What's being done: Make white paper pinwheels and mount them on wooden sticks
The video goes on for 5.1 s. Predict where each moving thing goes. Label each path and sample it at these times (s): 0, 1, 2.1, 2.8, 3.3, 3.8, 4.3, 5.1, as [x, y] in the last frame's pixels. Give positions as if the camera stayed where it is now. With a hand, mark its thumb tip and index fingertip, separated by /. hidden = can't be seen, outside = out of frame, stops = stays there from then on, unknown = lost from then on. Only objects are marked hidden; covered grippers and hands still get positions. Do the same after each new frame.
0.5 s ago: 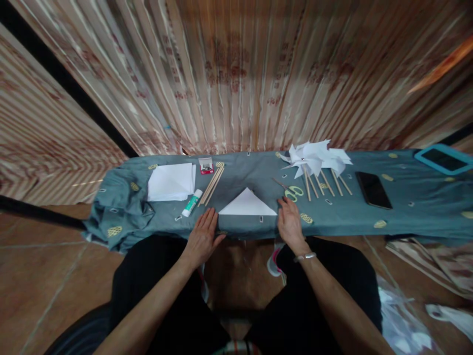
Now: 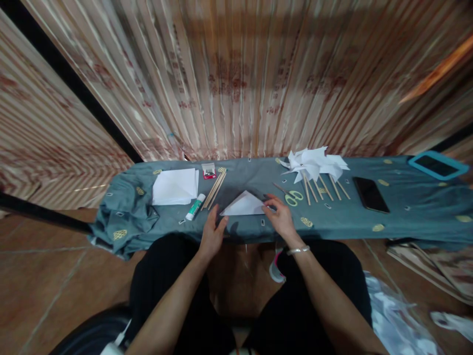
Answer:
creased white paper square: [245, 205] [237, 210] [226, 172] [218, 177] [229, 165] [234, 165] stops
green-handled scissors: [289, 195] [286, 195] [269, 190] [266, 212] [247, 215] stops
left hand: [225, 216]/[218, 204] [228, 199]/[228, 196] [214, 168]/[215, 167] [206, 169]/[204, 171] [212, 166]/[213, 166] [218, 166]/[218, 167] stops
right hand: [264, 207]/[263, 207] [293, 199]/[290, 193] [271, 193]/[269, 188] [265, 213]/[258, 207] [245, 216]/[237, 210] stops

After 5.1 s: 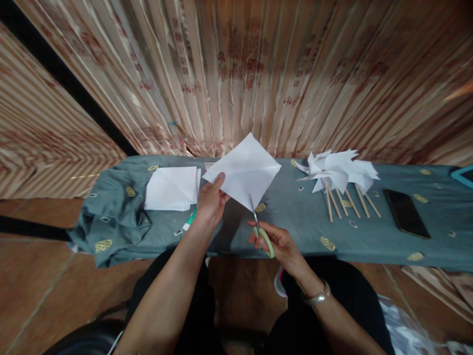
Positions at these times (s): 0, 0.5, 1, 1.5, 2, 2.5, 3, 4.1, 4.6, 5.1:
creased white paper square: [248, 172] [246, 171] [245, 171] [250, 174] [250, 175] [254, 179] [254, 180] [257, 184] stops
left hand: [227, 172]/[225, 173] [225, 172]/[224, 173] [224, 172]/[223, 172] [231, 175]/[230, 179] [229, 175]/[228, 178] [235, 179]/[234, 181] [235, 179]/[234, 182] [239, 182]/[237, 185] stops
right hand: [255, 240]/[247, 224] [253, 238]/[246, 225] [251, 238]/[246, 226] [253, 234]/[248, 223] [252, 234]/[248, 225] [254, 230]/[249, 223] [254, 229]/[249, 223] [257, 226]/[249, 227] stops

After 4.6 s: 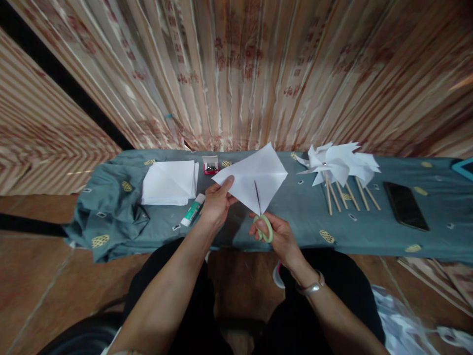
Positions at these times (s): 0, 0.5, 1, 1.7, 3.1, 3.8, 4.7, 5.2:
creased white paper square: [255, 177] [255, 178] [236, 170] [251, 208] [233, 166] [239, 167] stops
green-handled scissors: [261, 214] [261, 215] [259, 228] [287, 207] [249, 232] [251, 224] [249, 225] [247, 223]
left hand: [238, 175]/[236, 179] [239, 176]/[236, 179] [218, 171]/[216, 171] [240, 191]/[238, 194] [238, 178]/[234, 177] [242, 183]/[237, 179] stops
right hand: [256, 219]/[248, 221] [256, 219]/[250, 222] [257, 237]/[252, 235] [273, 217]/[276, 208] [242, 243]/[239, 234] [242, 234]/[239, 228] stops

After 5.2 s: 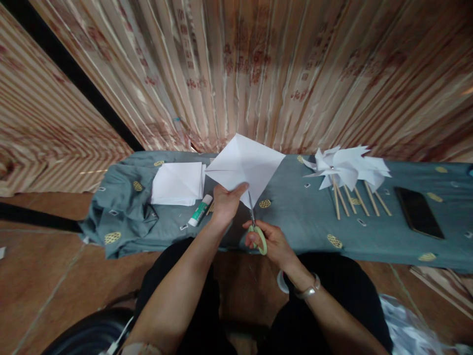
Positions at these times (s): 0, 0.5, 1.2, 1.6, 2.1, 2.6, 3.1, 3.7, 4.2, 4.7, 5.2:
creased white paper square: [245, 169] [245, 168] [251, 171] [250, 171] [254, 175] [255, 175] [258, 178] [259, 180] [256, 177] [264, 188] [272, 200]
green-handled scissors: [254, 225] [253, 225] [256, 223] [256, 222] [258, 221] [258, 220] [261, 219] [262, 218] [258, 221] [293, 212] [309, 206]
left hand: [248, 184]/[245, 181] [247, 183]/[244, 179] [246, 185]/[244, 188] [247, 185]/[245, 189] [250, 188]/[247, 191] [250, 189]/[247, 192] [253, 192]/[250, 194] [254, 193]/[250, 196] [251, 190]/[248, 193] unknown
right hand: [246, 234]/[243, 229] [245, 232]/[243, 230] [246, 231]/[246, 228] [246, 230]/[246, 227] [248, 227]/[248, 225] [249, 226]/[248, 225] [251, 224]/[250, 226] [252, 223]/[251, 228] [252, 226]/[248, 227] [287, 210]/[279, 212] [288, 210]/[290, 204]

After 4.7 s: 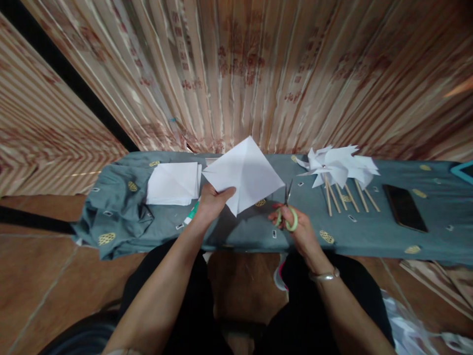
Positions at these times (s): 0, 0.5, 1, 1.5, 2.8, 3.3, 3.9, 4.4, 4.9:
creased white paper square: [257, 186] [265, 198] [264, 185] [239, 167] [246, 171] [244, 171] [251, 178] stops
green-handled scissors: [286, 209] [300, 203] [299, 200] [270, 225] [266, 226] [265, 226] [266, 223] stops
right hand: [280, 207]/[273, 209] [280, 207]/[283, 202] [279, 199]/[282, 195] [266, 232]/[256, 225] [259, 236]/[255, 233] [257, 236]/[255, 233] [257, 233]/[256, 232] stops

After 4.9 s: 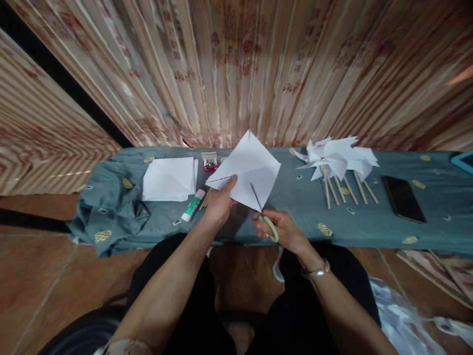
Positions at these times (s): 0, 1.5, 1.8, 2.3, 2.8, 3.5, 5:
creased white paper square: [247, 171] [250, 174] [250, 174] [242, 169] [255, 193] [272, 184] [237, 166]
green-handled scissors: [263, 216] [264, 214] [263, 214] [263, 219] [315, 195] [304, 192] [260, 218]
left hand: [238, 176]/[236, 169] [242, 179]/[236, 170] [241, 179]/[237, 171] [232, 174]/[227, 166] [245, 189]/[243, 181] [245, 179]/[263, 186] [238, 180]/[233, 177]
right hand: [253, 225]/[253, 224] [251, 222]/[252, 224] [251, 222]/[253, 224] [254, 233]/[255, 230] [295, 200]/[297, 191] [285, 195]/[291, 193] [252, 224]/[250, 227]

